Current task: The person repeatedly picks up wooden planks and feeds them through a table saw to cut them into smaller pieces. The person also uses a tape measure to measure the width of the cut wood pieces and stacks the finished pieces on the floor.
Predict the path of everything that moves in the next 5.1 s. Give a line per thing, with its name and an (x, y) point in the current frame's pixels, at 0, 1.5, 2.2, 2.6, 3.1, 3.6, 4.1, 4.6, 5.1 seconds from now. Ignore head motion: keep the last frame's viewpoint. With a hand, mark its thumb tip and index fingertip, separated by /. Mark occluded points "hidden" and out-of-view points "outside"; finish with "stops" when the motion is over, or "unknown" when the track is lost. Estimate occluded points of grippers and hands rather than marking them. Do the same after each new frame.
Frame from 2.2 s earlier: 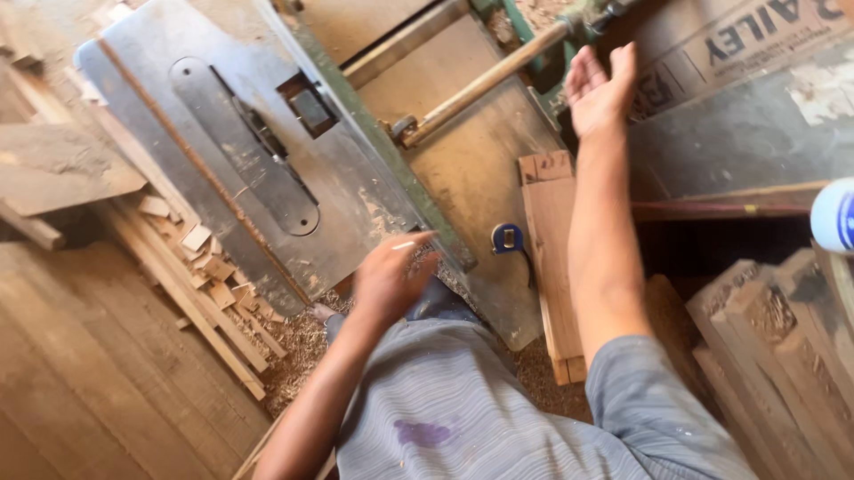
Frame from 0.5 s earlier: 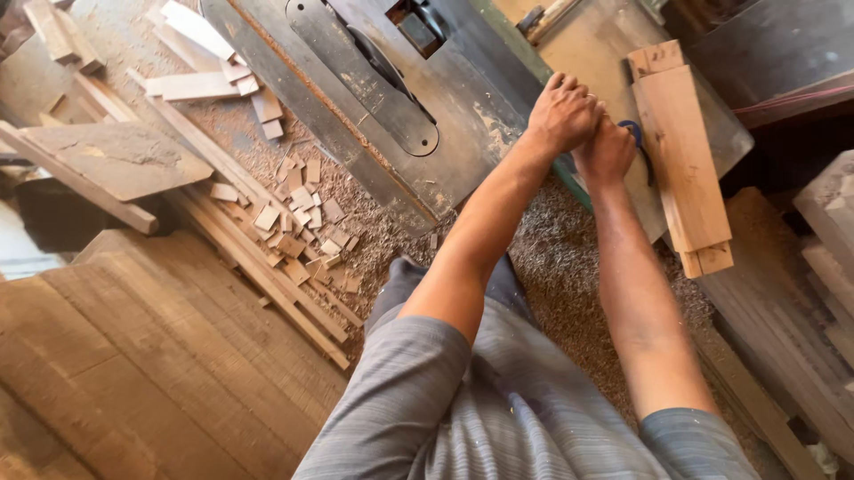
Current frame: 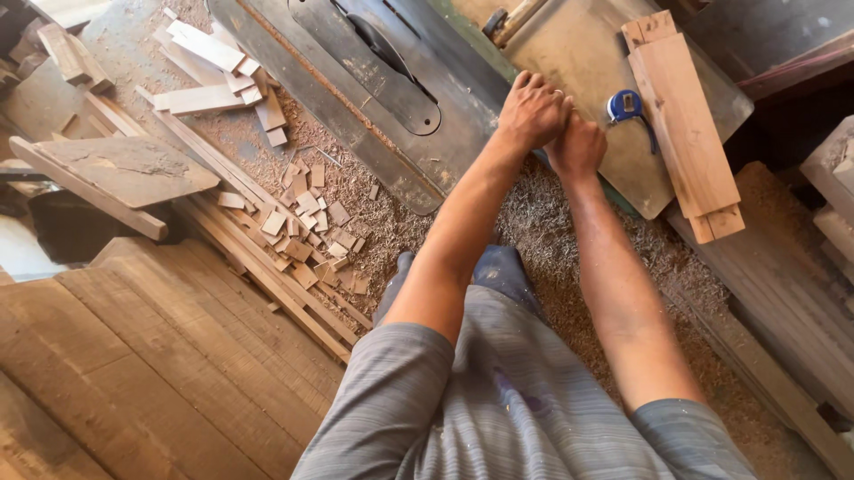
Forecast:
wooden plank with tenon ends: (683, 127) (683, 127) (683, 127) (683, 127) (683, 127) (683, 127) (703, 105) (522, 194) (509, 209)
green saw fence with guide rod: (483, 56) (454, 71) (470, 71) stops
left hand: (577, 92)/(560, 103) (549, 126)/(533, 134) (331, 237)/(323, 230) (419, 131)/(400, 129) (368, 208)/(361, 206) (373, 265)/(371, 254) (422, 203)/(423, 194) (450, 192)/(471, 169) (458, 189)/(439, 187)
right hand: (540, 102)/(557, 93) (527, 133)/(538, 137) (670, 132)/(652, 127) outside outside (696, 180)/(738, 153) (710, 194)/(704, 211) (606, 245)/(625, 218) (607, 258)/(604, 265)

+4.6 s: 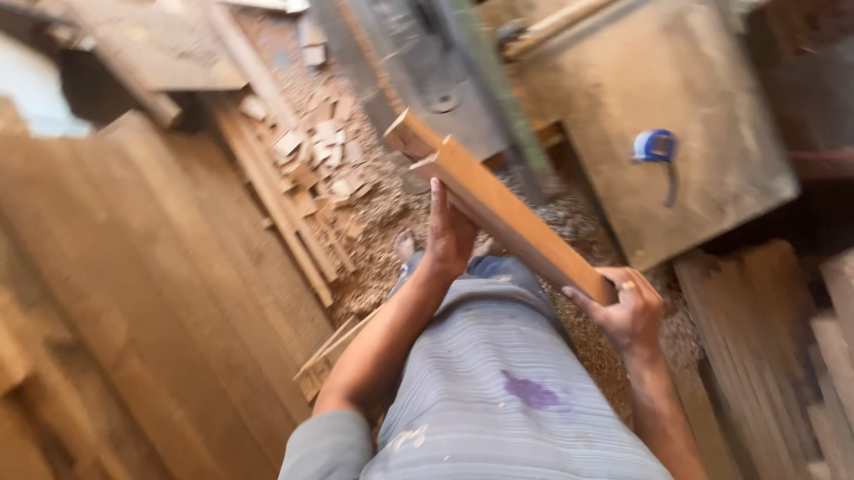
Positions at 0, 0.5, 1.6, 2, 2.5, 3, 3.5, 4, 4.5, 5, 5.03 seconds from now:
wooden plank with tenon ends: (500, 213) (494, 219) (484, 167) (481, 172) (172, 261) (164, 328) (370, 182) (501, 194) (487, 168) (482, 157) (482, 158)
left hand: (432, 186)/(466, 167) (449, 182)/(436, 171) (455, 154)/(428, 129) (458, 154)/(439, 146) (133, 273)/(117, 251) (126, 372)/(112, 329) (312, 181)/(333, 159) (475, 197)/(453, 169) (461, 171)/(440, 144) (457, 160)/(436, 132) (457, 159)/(436, 132)
right hand: (569, 289)/(599, 268) (573, 297)/(570, 301) (561, 272)/(553, 264) (558, 283)/(554, 280) (412, 244)/(427, 247) (422, 256)/(436, 252) (515, 228)/(502, 238) (560, 297)/(556, 291) (544, 271)/(538, 267) (543, 263)/(536, 260) (542, 262)/(535, 259)

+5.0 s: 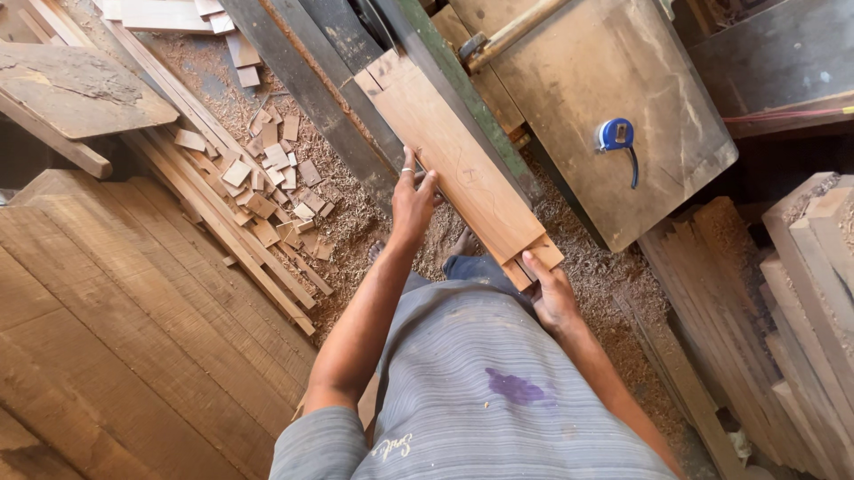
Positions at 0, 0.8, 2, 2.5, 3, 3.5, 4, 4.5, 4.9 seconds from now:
wooden plank with tenon ends: (456, 167) (465, 191) (400, 158) (416, 156) (430, 144) (430, 144) (453, 116) (434, 125) (437, 125)
blue and white tape measure: (614, 135) (614, 135) (599, 152) (526, 159) (504, 214) (598, 82) (581, 65) (567, 36) (569, 34)
left hand: (433, 172)/(405, 147) (447, 181)/(457, 166) (408, 170)/(389, 146) (418, 189)/(392, 151) (481, 239)/(462, 224) (135, 242)/(139, 252) (452, 134)/(459, 116) (432, 122)/(430, 110) (430, 115)/(431, 109)
right hand: (530, 258)/(521, 255) (566, 288)/(560, 277) (623, 133)/(589, 124) (521, 179)/(535, 139) (483, 266)/(504, 207) (557, 103)/(556, 95) (536, 79)/(537, 66) (520, 56)/(525, 39) (522, 57)/(523, 41)

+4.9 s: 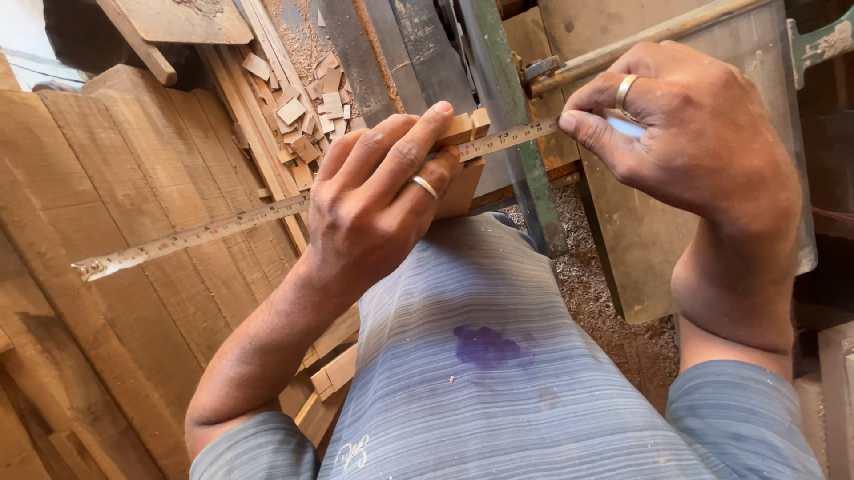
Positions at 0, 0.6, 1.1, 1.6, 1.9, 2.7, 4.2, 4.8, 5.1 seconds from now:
wooden plank with tenon ends: (456, 167) (458, 166) (460, 166) (463, 167) (462, 167) (460, 165) (185, 184) (106, 310) (147, 242)
blue and white tape measure: (622, 125) (624, 120) (626, 121) (628, 122) (629, 121) (628, 118) (673, 218) stops
left hand: (445, 161)/(447, 156) (447, 164)/(446, 160) (449, 165)/(447, 162) (454, 166)/(455, 157) (454, 165)/(455, 156) (442, 171)/(441, 167) (206, 199)/(198, 174) (78, 306)/outside (126, 233)/(79, 219)
right hand: (569, 124)/(577, 106) (567, 118)/(573, 102) (570, 120)/(578, 103) (571, 120)/(577, 103) (570, 122)/(576, 104) (570, 121)/(576, 101) (462, 223)/(463, 228) (422, 243)/(444, 251) (465, 222)/(482, 237)

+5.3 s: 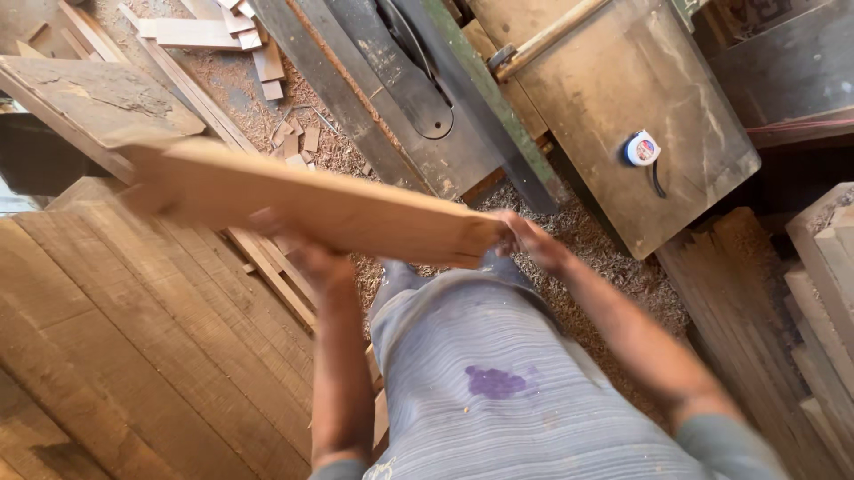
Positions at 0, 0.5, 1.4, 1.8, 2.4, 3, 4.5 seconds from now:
wooden plank with tenon ends: (314, 207) (495, 224) (486, 181) (482, 177) (392, 131) (435, 178) (454, 159)
blue and white tape measure: (640, 149) (640, 149) (640, 149) (640, 149) (640, 149) (643, 139) (645, 54)
left hand: (299, 209)/(285, 196) (462, 207)/(453, 210) (453, 178)/(425, 154) (449, 173)/(422, 149) (410, 173)/(409, 164) (436, 212)/(421, 184) (239, 259)/(199, 260)
right hand: (503, 217)/(486, 222) (577, 312)/(574, 303) (562, 274)/(555, 275) (558, 272)/(551, 272) (610, 235)/(605, 230) (639, 131)/(643, 118) (592, 108)/(591, 102)

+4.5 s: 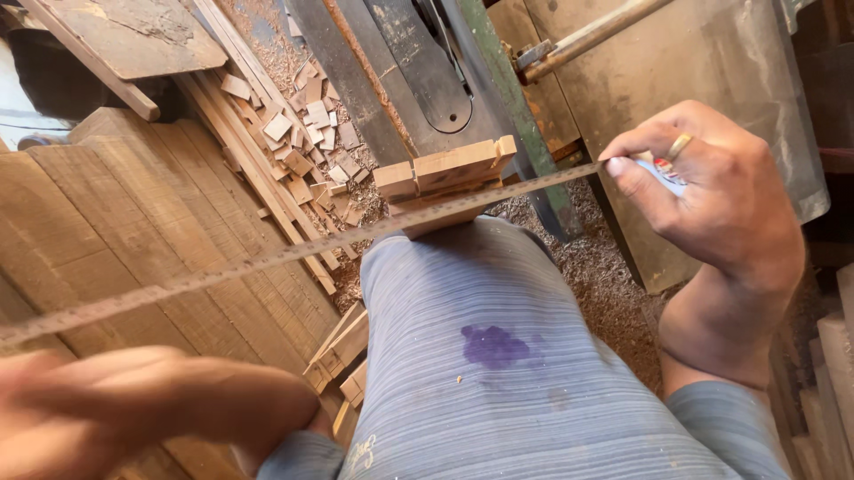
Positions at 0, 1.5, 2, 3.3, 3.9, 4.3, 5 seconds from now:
wooden plank with tenon ends: (444, 191) (461, 177) (461, 176) (461, 176) (457, 175) (444, 173) (435, 178)
blue and white tape measure: (663, 173) (662, 153) (660, 151) (660, 148) (648, 148) (624, 172) (636, 211)
left hand: (150, 342)/(91, 359) (438, 192)/(456, 180) (441, 190)/(459, 180) (439, 194)/(454, 184) (434, 215)/(454, 199) unknown
right hand: (613, 161)/(616, 152) (611, 148)/(613, 127) (609, 145)/(611, 125) unknown

